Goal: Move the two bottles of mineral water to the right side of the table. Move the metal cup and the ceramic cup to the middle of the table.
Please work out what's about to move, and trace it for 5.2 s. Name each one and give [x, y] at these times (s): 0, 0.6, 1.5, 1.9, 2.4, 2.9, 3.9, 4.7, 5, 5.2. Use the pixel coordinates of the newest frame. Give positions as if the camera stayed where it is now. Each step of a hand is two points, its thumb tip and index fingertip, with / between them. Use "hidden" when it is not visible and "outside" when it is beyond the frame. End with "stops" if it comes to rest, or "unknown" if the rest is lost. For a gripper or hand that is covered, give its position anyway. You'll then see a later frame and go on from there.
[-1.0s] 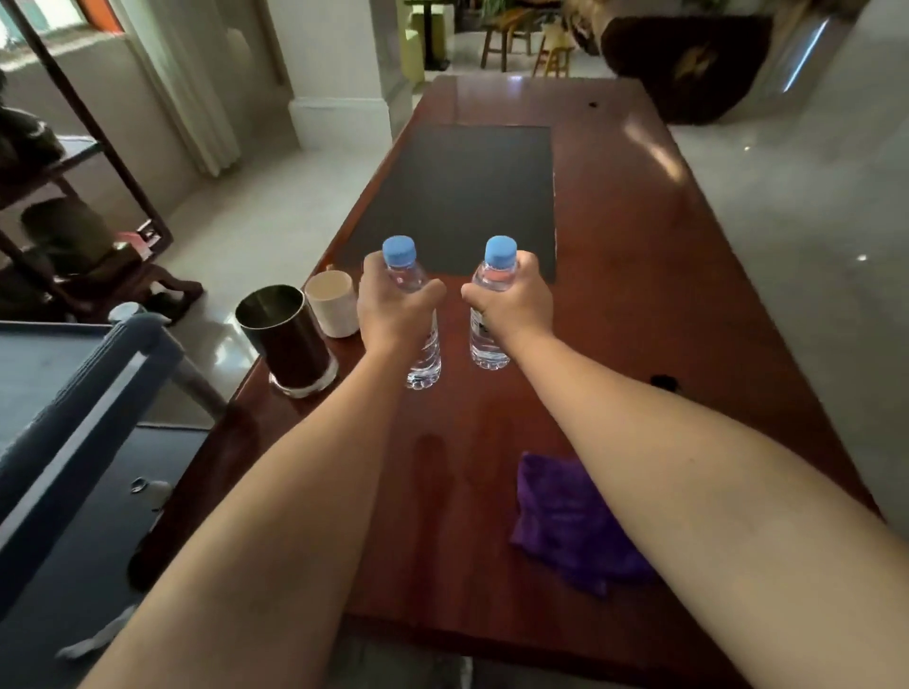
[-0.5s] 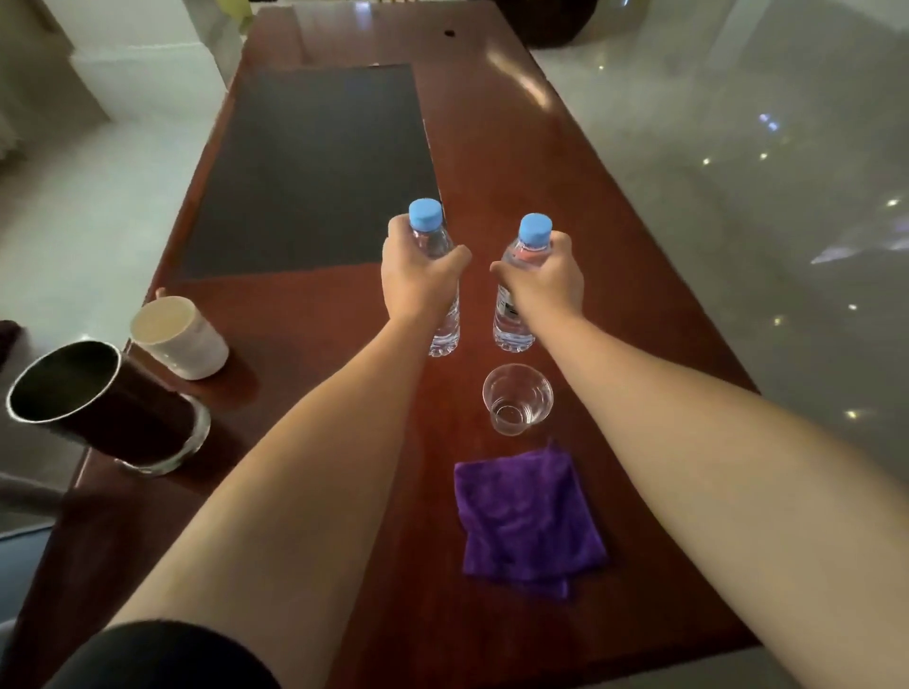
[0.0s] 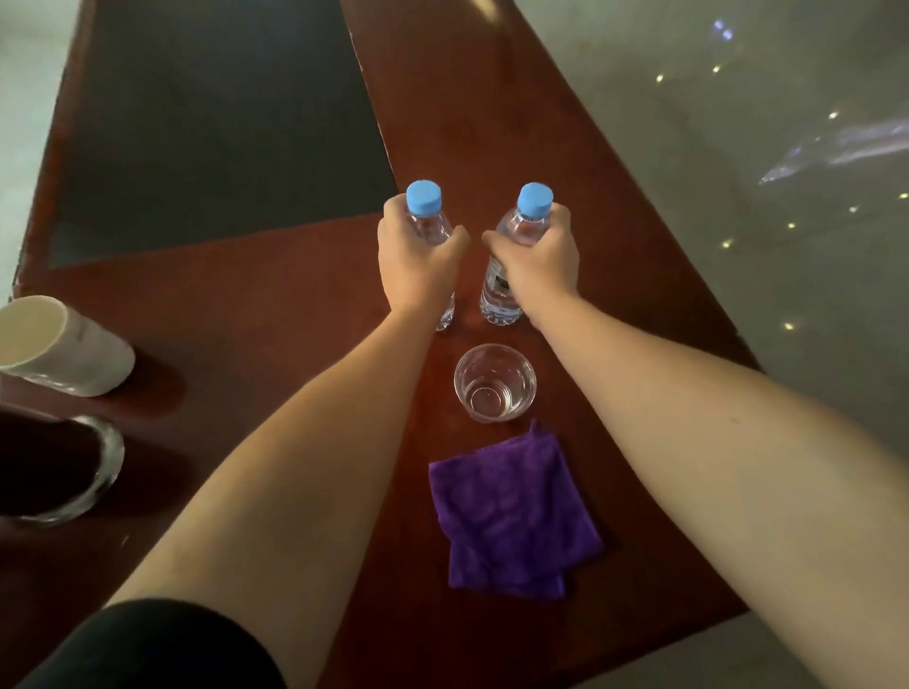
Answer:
tall metal cup: [43, 463] [43, 463] [43, 463] [43, 463] [43, 463] outside [135, 331] [227, 308] stops
cream ceramic mug: [64, 348] [64, 348] [64, 348] [64, 348] [64, 348] [54, 343] [284, 300] [344, 304] stops
left hand: [458, 232]/[423, 209] [482, 227]/[404, 194] [181, 359]/[96, 340] outside outside outside [161, 333]/[27, 300] [257, 303]/[156, 270] [260, 312]/[150, 274] [246, 309]/[120, 285]
right hand: [485, 232]/[527, 214] [478, 238]/[539, 201] [333, 314]/[355, 247] [109, 380]/[134, 290] [36, 391]/[105, 277] outside/[75, 275] [234, 318]/[296, 273] [300, 322]/[361, 278] [300, 325]/[379, 267] [297, 319]/[389, 258]

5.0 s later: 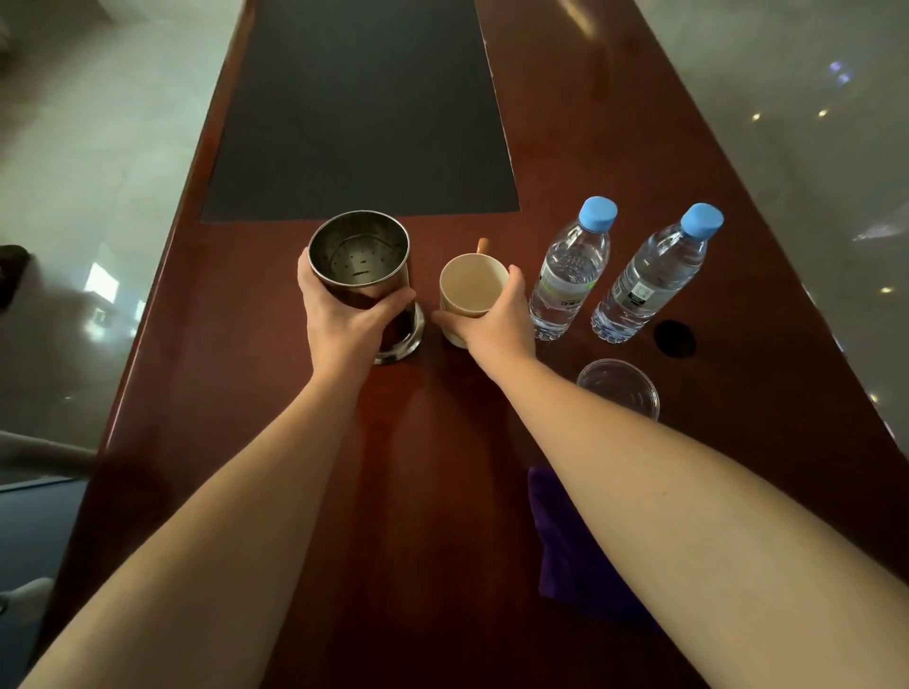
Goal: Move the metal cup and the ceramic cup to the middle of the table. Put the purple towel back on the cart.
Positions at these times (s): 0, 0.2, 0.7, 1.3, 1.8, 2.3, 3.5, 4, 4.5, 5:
purple towel: [579, 551] [579, 551] [579, 551] [579, 551] [599, 524] [596, 533] [101, 611] outside outside outside
left hand: [411, 291]/[318, 241] [402, 286]/[292, 247] [433, 313]/[384, 263] [575, 428]/[514, 382] [571, 492]/[523, 484] [571, 509]/[580, 508] outside/[15, 649] outside outside outside
right hand: [433, 310]/[509, 266] [436, 303]/[523, 259] [504, 302]/[520, 272] [666, 404]/[681, 371] [657, 500]/[685, 499] [624, 530]/[636, 530] [197, 546]/[107, 514] outside outside outside

